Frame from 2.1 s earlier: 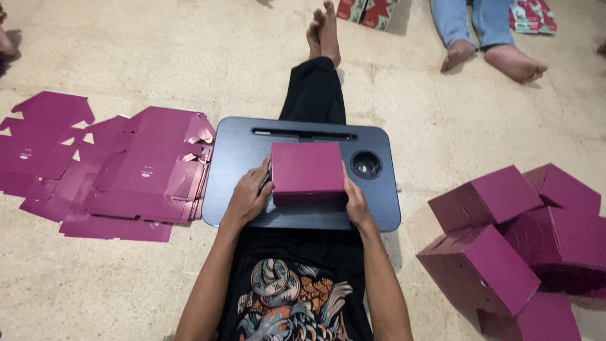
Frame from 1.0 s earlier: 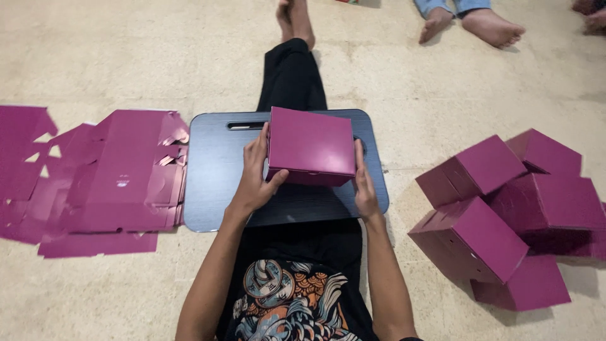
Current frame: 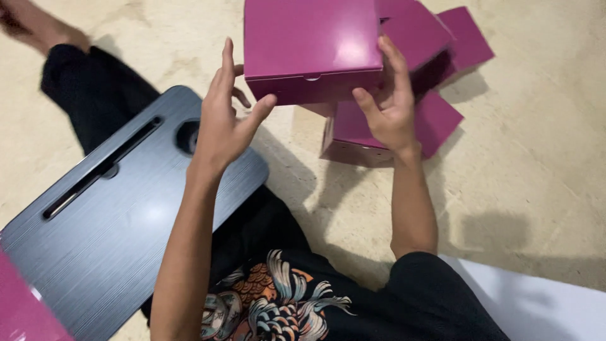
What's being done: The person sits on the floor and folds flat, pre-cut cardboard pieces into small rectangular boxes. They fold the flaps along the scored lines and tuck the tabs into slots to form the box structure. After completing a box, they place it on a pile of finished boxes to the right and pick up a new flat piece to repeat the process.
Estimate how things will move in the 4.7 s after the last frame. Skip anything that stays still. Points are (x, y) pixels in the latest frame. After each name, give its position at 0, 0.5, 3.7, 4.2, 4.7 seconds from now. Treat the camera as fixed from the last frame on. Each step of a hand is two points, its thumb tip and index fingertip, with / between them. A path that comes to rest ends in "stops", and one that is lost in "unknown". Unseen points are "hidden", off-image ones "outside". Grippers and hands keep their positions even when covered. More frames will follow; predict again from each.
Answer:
assembled magenta cardboard box: (313, 49) (366, 62) (396, 76) (398, 70) (402, 67)
left hand: (273, 95)/(224, 40) (331, 112)/(317, 70) (391, 118)/(390, 81) stops
right hand: (358, 88)/(383, 42) (405, 86)/(446, 49) (460, 58)/(457, 60) (460, 53)/(467, 42) (461, 53)/(465, 45)

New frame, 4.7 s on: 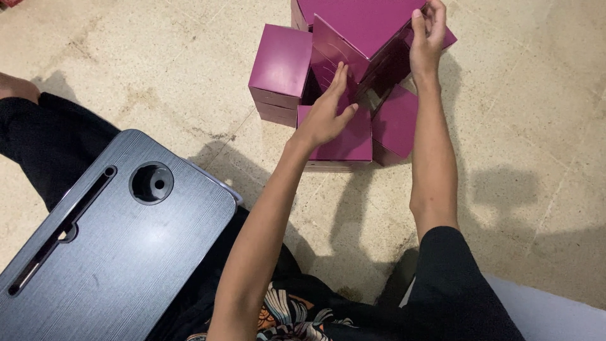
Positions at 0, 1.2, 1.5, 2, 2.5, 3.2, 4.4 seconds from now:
assembled magenta cardboard box: (366, 34) (354, 42) stops
left hand: (356, 105)/(345, 63) (286, 115)/(285, 88) (166, 166)/(168, 148) outside outside outside outside
right hand: (418, 10)/outside (429, 24)/(438, 4) (373, 44)/(372, 26) (219, 204)/(211, 199) (182, 323)/(141, 283) (181, 304)/(145, 278) (191, 218)/(148, 223)

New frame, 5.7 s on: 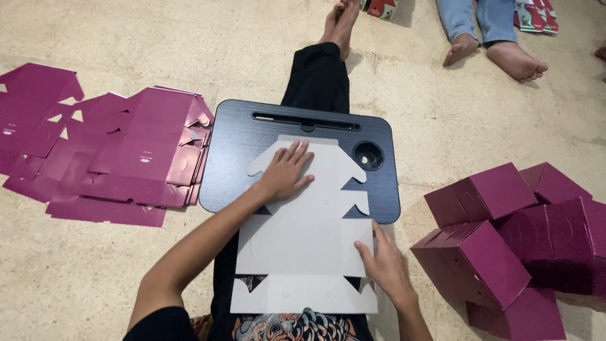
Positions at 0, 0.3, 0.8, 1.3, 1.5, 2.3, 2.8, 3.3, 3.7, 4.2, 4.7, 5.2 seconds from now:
left hand: (313, 176)/(312, 154) (314, 177)/(314, 158) (311, 175)/(311, 157) (306, 169)/(297, 146) (303, 171)/(296, 146) (299, 168)/(292, 144) (299, 168)/(292, 147) (298, 168)/(291, 147) (299, 167)/(291, 148) (300, 167)/(290, 148) (324, 173)/(320, 147) (289, 160)/(288, 145)
right hand: (354, 241)/(371, 218) (313, 183)/(317, 162) (311, 166)/(311, 146) (326, 165)/(324, 151) (308, 161)/(308, 146) (317, 159)/(317, 148) (309, 158)/(309, 144) (301, 155)/(302, 143) (320, 158)/(323, 149) (332, 161)/(327, 149) (335, 166)/(331, 148) (334, 167)/(330, 149)

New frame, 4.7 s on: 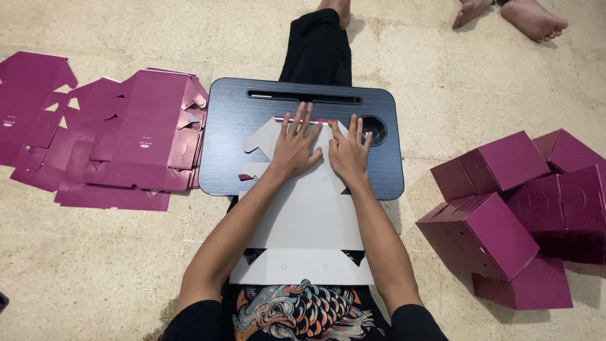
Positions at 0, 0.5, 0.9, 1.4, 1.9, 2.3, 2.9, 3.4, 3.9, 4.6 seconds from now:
left hand: (322, 148)/(318, 121) (286, 137)/(284, 121) (287, 137)/(285, 122) (281, 135)/(283, 121) (302, 149)/(308, 140) (323, 146)/(320, 128) (339, 151)/(323, 125) (320, 127)/(325, 118) (319, 141)/(328, 132) (321, 141)/(328, 131)
right hand: (334, 141)/(329, 122) (333, 141)/(328, 123) (299, 129)/(303, 122) (337, 132)/(334, 129) (356, 141)/(359, 139) (350, 145)/(358, 138) (356, 142)/(369, 121) (334, 157)/(332, 143) (337, 130)/(339, 120) (336, 118)/(352, 93)

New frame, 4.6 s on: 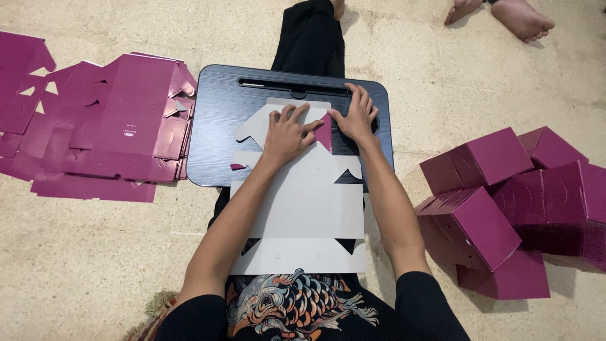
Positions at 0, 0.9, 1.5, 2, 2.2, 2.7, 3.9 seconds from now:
right hand: (329, 110)/(346, 85) (318, 136)/(329, 109) (333, 143)/(329, 130) (324, 173)/(330, 160) (328, 150)/(329, 136) (321, 126)/(328, 112) (319, 153)/(329, 150)

